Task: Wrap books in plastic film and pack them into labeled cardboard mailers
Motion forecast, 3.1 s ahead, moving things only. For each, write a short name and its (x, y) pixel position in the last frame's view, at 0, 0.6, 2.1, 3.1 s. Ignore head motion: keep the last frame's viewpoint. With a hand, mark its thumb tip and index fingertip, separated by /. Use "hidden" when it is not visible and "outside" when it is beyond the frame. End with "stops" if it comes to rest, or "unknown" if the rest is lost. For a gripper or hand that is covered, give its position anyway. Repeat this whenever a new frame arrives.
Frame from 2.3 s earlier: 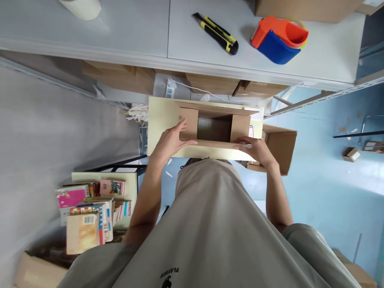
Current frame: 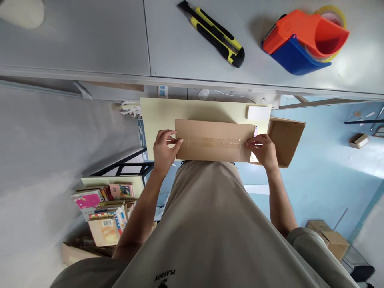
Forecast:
brown cardboard mailer box: (215, 142) (215, 142) (198, 141) (198, 141)
orange and blue tape dispenser: (305, 41) (305, 41) (203, 174) (191, 188)
left hand: (181, 139)/(176, 133) (180, 137)/(178, 133) (178, 189)/(184, 173) (153, 149)/(159, 148)
right hand: (245, 142)/(247, 144) (246, 141)/(249, 144) (195, 194)/(208, 170) (179, 198)/(209, 195)

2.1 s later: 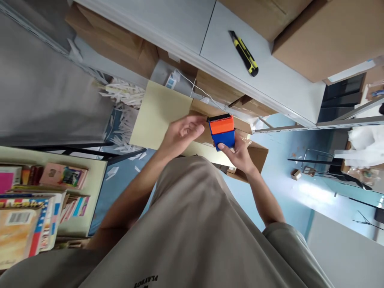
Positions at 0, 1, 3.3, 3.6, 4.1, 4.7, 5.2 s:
brown cardboard mailer box: (207, 122) (207, 122) (214, 136) (214, 131) (215, 133) (220, 134) (214, 134)
orange and blue tape dispenser: (223, 132) (213, 138) (187, 112) (214, 120) (223, 135) (226, 136) (281, 149)
left hand: (210, 128)/(207, 127) (175, 108)/(174, 115) (201, 127)/(198, 120) (201, 130)/(201, 122) (196, 136)/(198, 121) (193, 125)/(189, 127) (189, 123)/(185, 124)
right hand: (217, 143)/(220, 138) (204, 141)/(227, 148) (180, 115)/(206, 122) (206, 123)/(229, 128) (215, 138)/(232, 142) (216, 136)/(227, 139) (273, 151)/(286, 156)

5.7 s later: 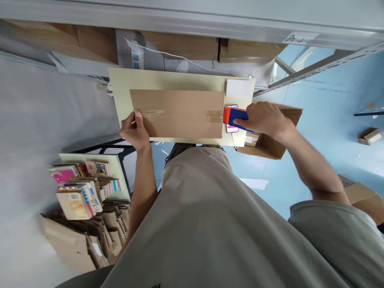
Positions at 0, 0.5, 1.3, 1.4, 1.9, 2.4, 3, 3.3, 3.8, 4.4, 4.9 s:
brown cardboard mailer box: (179, 114) (178, 111) (166, 114) (166, 114) (177, 113) (176, 114) (167, 106) (174, 111) (169, 108) stops
orange and blue tape dispenser: (238, 118) (247, 108) outside outside outside stops
left hand: (136, 114)/(138, 110) (131, 101)/(124, 90) (210, 39)/outside (191, 60)/(192, 15) (154, 113)/(143, 110) (139, 114)/(143, 109) (135, 129)/(135, 122) (145, 135)/(146, 128) (178, 98)/(179, 93) (224, 98)/(226, 94) (226, 93)/(226, 93)
right hand: (233, 120)/(247, 120) (246, 114)/(259, 115) outside outside (200, 115)/(228, 103) (219, 113)/(221, 106) (205, 134)/(209, 133) (207, 140)/(206, 139) (244, 107)/(245, 103) (246, 96)/(245, 94) (246, 94)/(245, 96)

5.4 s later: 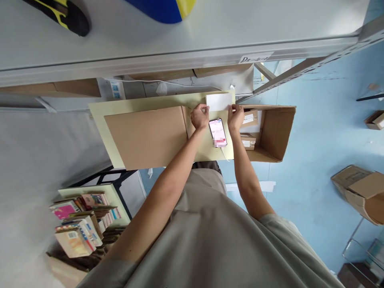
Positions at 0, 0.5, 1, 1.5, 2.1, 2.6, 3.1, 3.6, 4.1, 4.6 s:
white label with yellow corner: (219, 102) (226, 100) (238, 98) (251, 118) (167, 179) (68, 209) outside outside outside outside
left hand: (207, 106)/(208, 107) (225, 113)/(229, 107) (228, 115)/(232, 98) (225, 116)/(228, 104) (169, 185)/(172, 180) (98, 211)/(108, 202) (34, 220)/(52, 211) (59, 201)/(63, 199) (46, 148)/(46, 150) unknown
right hand: (231, 105)/(230, 106) (234, 95)/(235, 98) (246, 95)/(243, 100) (262, 114)/(255, 122) (203, 145)/(208, 147) (125, 170)/(146, 162) (48, 201)/(73, 186) (45, 206)/(52, 207) (14, 211)/(43, 209) (17, 205)/(49, 201)

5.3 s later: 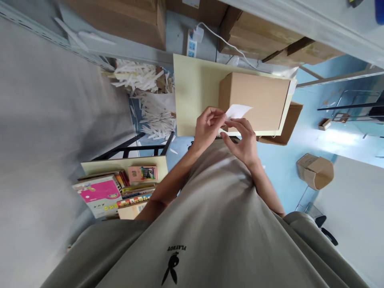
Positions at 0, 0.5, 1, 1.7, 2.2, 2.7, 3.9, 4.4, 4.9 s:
brown cardboard mailer box: (255, 102) (255, 102) (255, 102) (255, 102) (255, 102) (255, 102) (255, 102) (255, 102) (263, 107)
white label with yellow corner: (238, 111) (250, 113) (262, 114) (250, 106) (248, 105) (248, 105) (246, 105) (250, 105) (260, 100)
left hand: (229, 112)/(221, 116) (240, 108)/(232, 113) (259, 111)/(245, 115) (242, 103)/(240, 107) (239, 103)/(239, 106) (239, 102)/(239, 106) (236, 112)/(236, 105) (227, 110)/(226, 105) (229, 129)/(228, 118)
right hand: (225, 131)/(225, 126) (268, 117)/(263, 122) (280, 115)/(274, 119) (263, 105)/(261, 110) (261, 106)/(259, 110) unknown

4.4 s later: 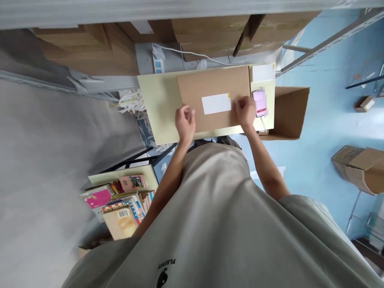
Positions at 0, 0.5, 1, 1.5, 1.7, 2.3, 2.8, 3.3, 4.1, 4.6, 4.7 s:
brown cardboard mailer box: (215, 99) (218, 102) (224, 120) (330, 98) (336, 108) (315, 106) (307, 113) hidden hidden hidden hidden
white label with yellow corner: (216, 103) (219, 95) (266, 86) (331, 73) (341, 103) hidden hidden hidden hidden hidden hidden
left hand: (190, 113)/(188, 109) (192, 131)/(190, 121) (194, 124)/(190, 136) unknown
right hand: (237, 101)/(237, 104) (249, 125)/(246, 120) (258, 115)/(253, 105) (356, 125)/(337, 123) (325, 141)/(319, 143) (308, 128)/(305, 126) (302, 102)/(296, 103) (213, 139)/(211, 137) (88, 241)/(102, 222) (78, 235)/(92, 217) (75, 231)/(89, 213)

